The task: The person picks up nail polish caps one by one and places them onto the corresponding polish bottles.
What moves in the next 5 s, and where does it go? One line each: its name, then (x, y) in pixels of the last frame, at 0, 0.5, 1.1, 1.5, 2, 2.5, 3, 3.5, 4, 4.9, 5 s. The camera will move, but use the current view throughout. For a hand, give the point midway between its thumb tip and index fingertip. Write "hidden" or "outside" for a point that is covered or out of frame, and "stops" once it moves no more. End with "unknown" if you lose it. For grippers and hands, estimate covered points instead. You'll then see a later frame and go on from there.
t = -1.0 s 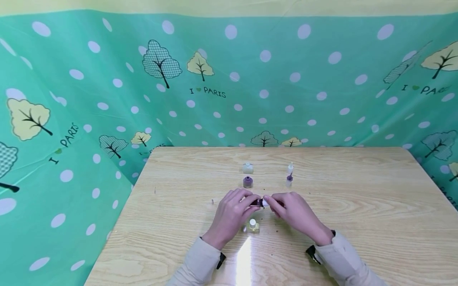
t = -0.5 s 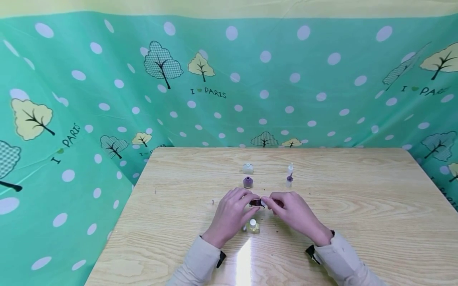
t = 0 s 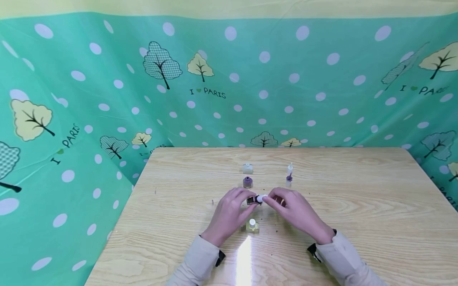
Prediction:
white cap of dark red polish: (262, 199) (259, 198) (254, 200) stops
left hand: (254, 203) (252, 204) (249, 207) (249, 206) (241, 202) (241, 196) (241, 189) (242, 183) stops
right hand: (263, 203) (266, 203) (272, 202) (275, 201) (283, 196) (290, 190) (290, 186) (286, 183) stops

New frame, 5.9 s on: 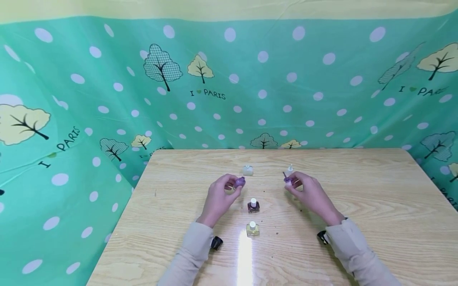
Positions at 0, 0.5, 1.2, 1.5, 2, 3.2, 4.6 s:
purple nail polish bottle: (240, 182) (240, 183) (244, 186) (246, 187) (248, 188) (254, 189) (255, 192)
white cap with purple brush: (288, 182) (289, 184) (280, 186) (277, 187) (275, 187) (268, 189) (270, 191)
left hand: (238, 186) (238, 187) (241, 188) (243, 190) (246, 191) (253, 191) (254, 194)
right hand: (285, 186) (287, 188) (277, 190) (275, 191) (272, 191) (266, 193) (269, 194)

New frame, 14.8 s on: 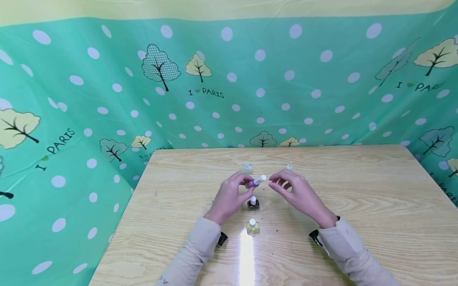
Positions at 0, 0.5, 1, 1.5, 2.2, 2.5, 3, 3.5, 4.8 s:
left hand: (252, 186) (249, 187) (249, 187) (248, 188) (243, 185) (241, 181) (240, 175) (242, 170) (240, 171)
right hand: (267, 185) (273, 185) (276, 185) (279, 184) (285, 180) (288, 177) (290, 173) stops

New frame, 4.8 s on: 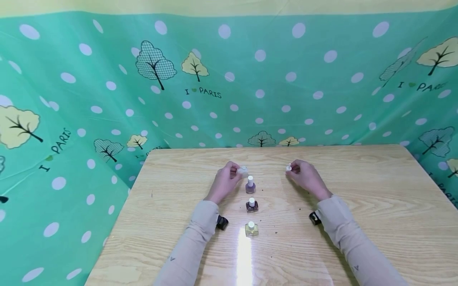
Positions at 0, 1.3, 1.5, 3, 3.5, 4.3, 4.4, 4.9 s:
clear whitish nail polish bottle: (243, 172) (230, 179) (230, 180) (243, 188) (245, 190) (248, 192) stops
white cap with clear brush: (289, 169) (290, 172) (288, 174) (272, 187) (267, 189) (263, 192) stops
left hand: (238, 172) (228, 178) (229, 179) (242, 190) (245, 192) (250, 193) (250, 194) (253, 195)
right hand: (287, 172) (286, 172) (284, 175) (266, 190) (262, 192) (260, 195) (260, 196) (266, 197)

